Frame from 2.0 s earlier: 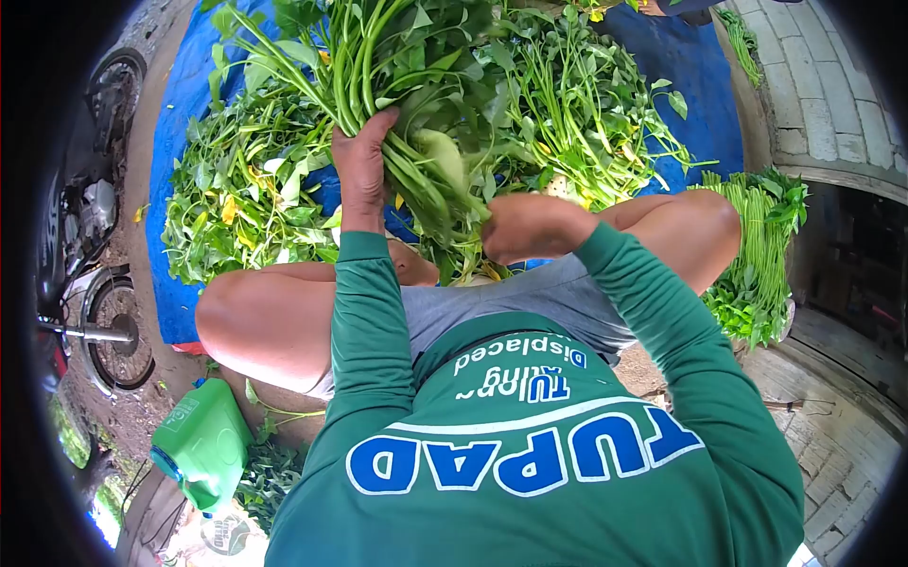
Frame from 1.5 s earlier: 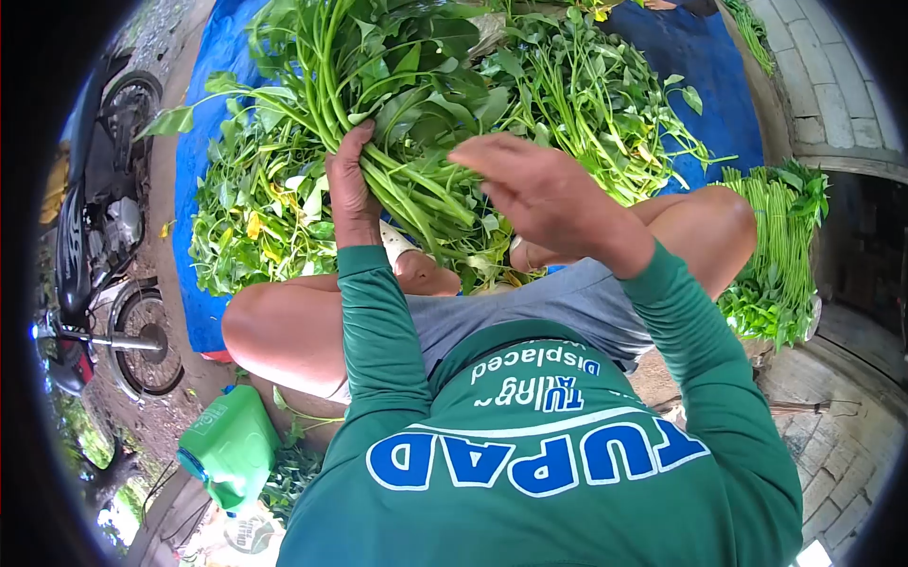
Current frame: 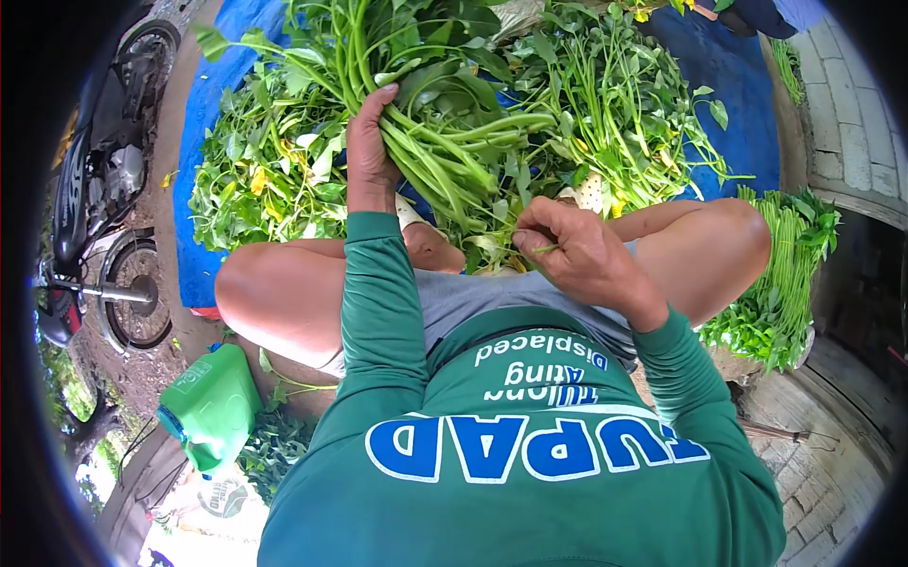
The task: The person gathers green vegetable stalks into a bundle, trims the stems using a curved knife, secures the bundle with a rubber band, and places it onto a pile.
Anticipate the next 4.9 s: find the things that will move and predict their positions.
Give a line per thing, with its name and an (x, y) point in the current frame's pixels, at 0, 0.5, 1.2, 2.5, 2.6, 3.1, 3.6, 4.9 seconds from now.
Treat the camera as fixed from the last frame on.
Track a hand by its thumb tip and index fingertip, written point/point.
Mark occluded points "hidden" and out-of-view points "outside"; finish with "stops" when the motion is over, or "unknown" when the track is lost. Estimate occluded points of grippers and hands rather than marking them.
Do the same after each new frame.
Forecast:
bundle of leafy green stalks: (383, 88) (346, 83) (367, 11) (521, 76) (527, 68) (409, 54) (491, 105) (474, 132)
left hand: (392, 89)/(409, 79) (358, 89)/(373, 77) (363, 65)/(340, 49) (451, 101)/outside (454, 96)/outside (353, 86)/(348, 69) (489, 128)/(487, 126) (488, 146)/(484, 154)
right hand: (526, 238)/(529, 233) (535, 247)/(535, 227) (462, 252)/(451, 233) (602, 27)/(597, 6) (632, 19)/outside (804, 64)/(796, 42) (529, 102)/(538, 92) (490, 170)/(493, 183)

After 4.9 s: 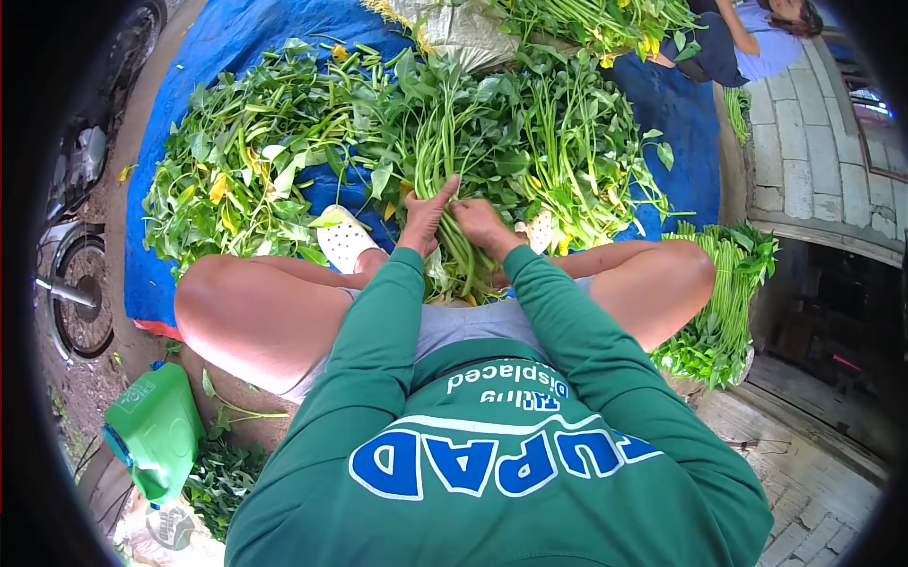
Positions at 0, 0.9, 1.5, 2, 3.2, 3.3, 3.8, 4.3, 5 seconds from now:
bundle of leafy green stalks: (440, 163) (430, 121) outside (534, 56) outside outside (455, 88) (454, 87) (442, 118)
single leafy green stalk: hidden hidden hidden hidden (601, 170) (596, 166) (668, 109) (663, 58) hidden
left hand: (452, 178)/(445, 185) (428, 174)/(422, 172) outside (465, 39)/(479, 8) (366, 4)/outside (414, 10)/(403, 3) (453, 114)/(447, 122) (464, 116)/(460, 123) (446, 135)/(456, 144)
right hand: (451, 201)/(452, 214) (508, 43)/(498, 58) (649, 143)/(643, 145) (552, 27)/(546, 25) (611, 198)/(611, 194) (598, 179)/(599, 177) (690, 147)/(684, 139) (657, 111)/(660, 99) (477, 164)/(471, 159)

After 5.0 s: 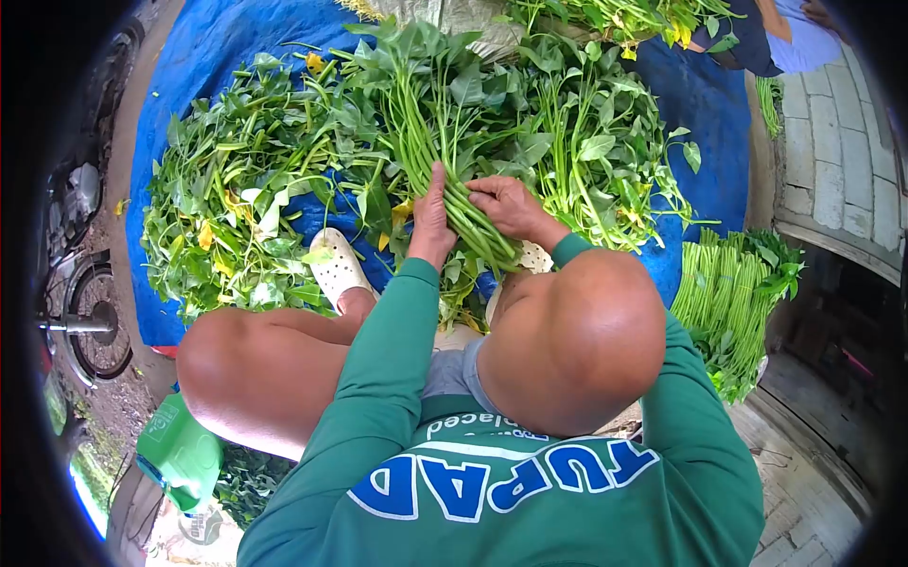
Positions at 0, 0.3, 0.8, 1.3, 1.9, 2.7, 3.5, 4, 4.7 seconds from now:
bundle of leafy green stalks: (428, 142) (431, 138) outside hidden hidden (207, 16) (625, 379) (458, 371) (450, 422)
left hand: (434, 164)/(447, 169) (451, 160)/(456, 167) (348, 43)/(387, 18) unknown
right hand: (471, 197)/(464, 189) (461, 198)/(454, 184) (737, 182)/(729, 156) (687, 330)/(702, 293) (560, 343)/(541, 320) (598, 360)/(586, 304) (587, 460)/(626, 404) (473, 414)/(469, 367) (490, 449)/(477, 431)

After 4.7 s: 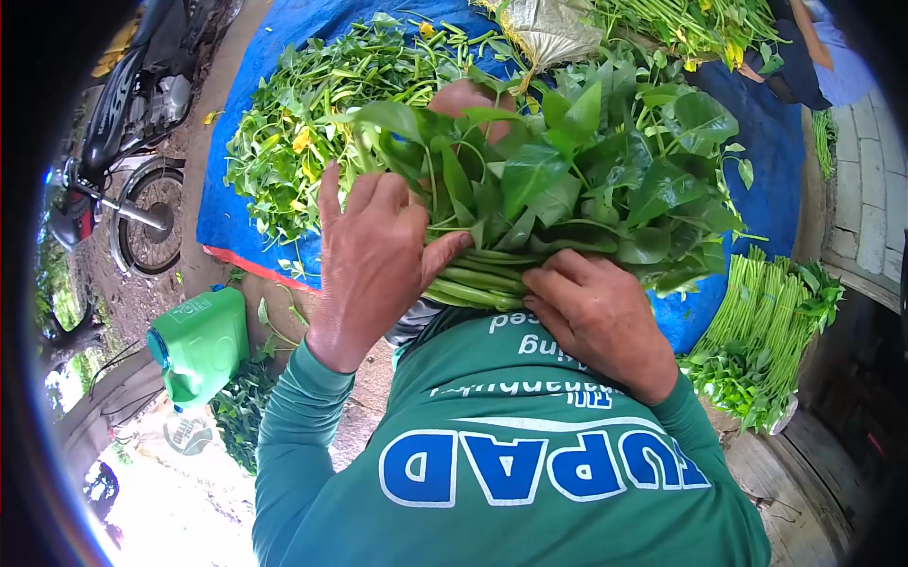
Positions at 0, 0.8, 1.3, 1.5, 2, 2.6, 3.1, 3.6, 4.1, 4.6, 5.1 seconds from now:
bundle of leafy green stalks: (511, 255) (532, 278) (530, 244) (502, 275) (515, 273) (547, 278) (611, 246) (562, 271) (574, 287) (551, 275) (598, 290)
left hand: (448, 234)/(423, 200) (465, 243)/(440, 236) (494, 282)/(497, 233) (471, 290)/(476, 242) (488, 268)/(471, 226) (514, 258)/(492, 251) (532, 274)/(544, 243) (508, 185)/(492, 161) (541, 251)/(533, 243) (598, 202)/(567, 204) (599, 296)/(606, 270)
right hand: (540, 309)/(532, 277) (572, 292)/(584, 286) (471, 366)/(441, 321) (517, 272)/(512, 215) (521, 262)/(544, 226) (557, 281)/(565, 224) (518, 347)/(542, 212) (561, 282)/(569, 236) (575, 280)/(589, 227) (572, 280)/(584, 243) (602, 293)/(634, 216)

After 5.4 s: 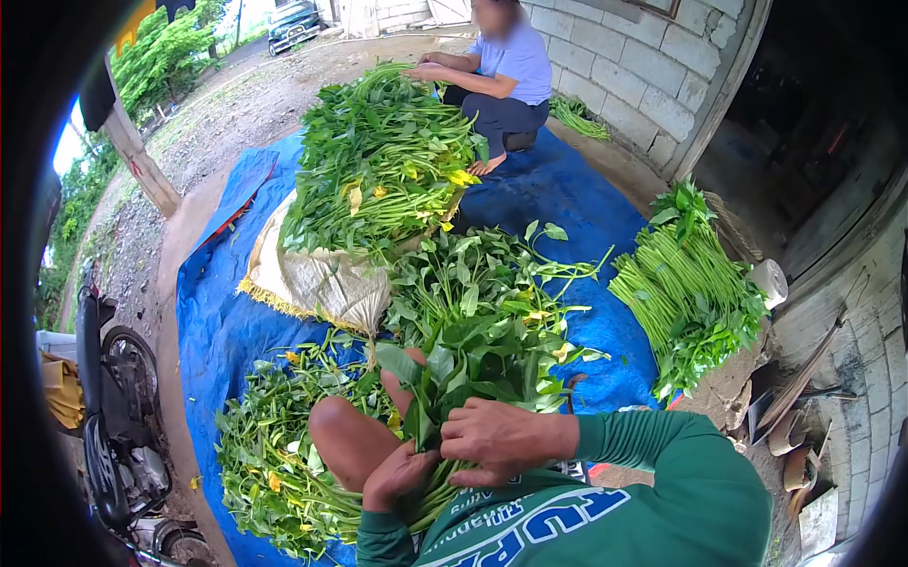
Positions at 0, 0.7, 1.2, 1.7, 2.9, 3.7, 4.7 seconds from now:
bundle of leafy green stalks: (447, 461) (456, 453) (458, 464) (465, 464) (392, 429) (406, 440) (410, 442)
left hand: (439, 452)/(447, 453) (432, 439)/(446, 446) (434, 436)/(448, 445) (448, 442)/(455, 439) (384, 406)/(391, 397) (400, 434)/(414, 393) (402, 460)/(390, 413)
right hand: (461, 480)/(462, 457) (446, 432)/(447, 414) (474, 488)/(475, 449) (533, 357)/(528, 353) (416, 458)/(395, 448) (428, 501)/(404, 482) (446, 442)/(408, 417)

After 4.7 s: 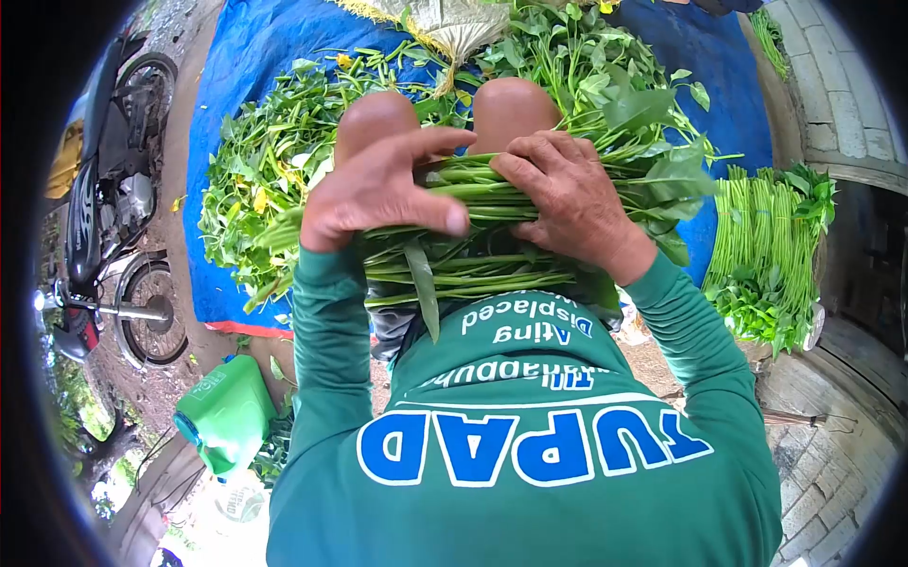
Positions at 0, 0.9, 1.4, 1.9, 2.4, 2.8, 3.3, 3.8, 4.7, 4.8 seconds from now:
bundle of leafy green stalks: (482, 198) (517, 209) (523, 231) (499, 252) (464, 262) (490, 264) (491, 207) (478, 176) (475, 297) (485, 292)
left hand: (466, 222)/(472, 144) (435, 239)/(464, 183) (468, 285)/(488, 238) (474, 295)/(499, 257) (387, 310)/(365, 253) (377, 304)/(384, 246) (341, 179)/(366, 144) (460, 279)/(425, 208) (533, 281)/(521, 240) (535, 283)/(518, 242)
right hand: (521, 222)/(501, 161) (590, 214)/(537, 154) (602, 206)/(587, 181) (421, 214)/(433, 181) (428, 317)/(409, 245) (436, 301)/(419, 251) (420, 216)/(420, 175) (437, 193)/(430, 103) (637, 286)/(629, 268) (651, 252)/(644, 233)

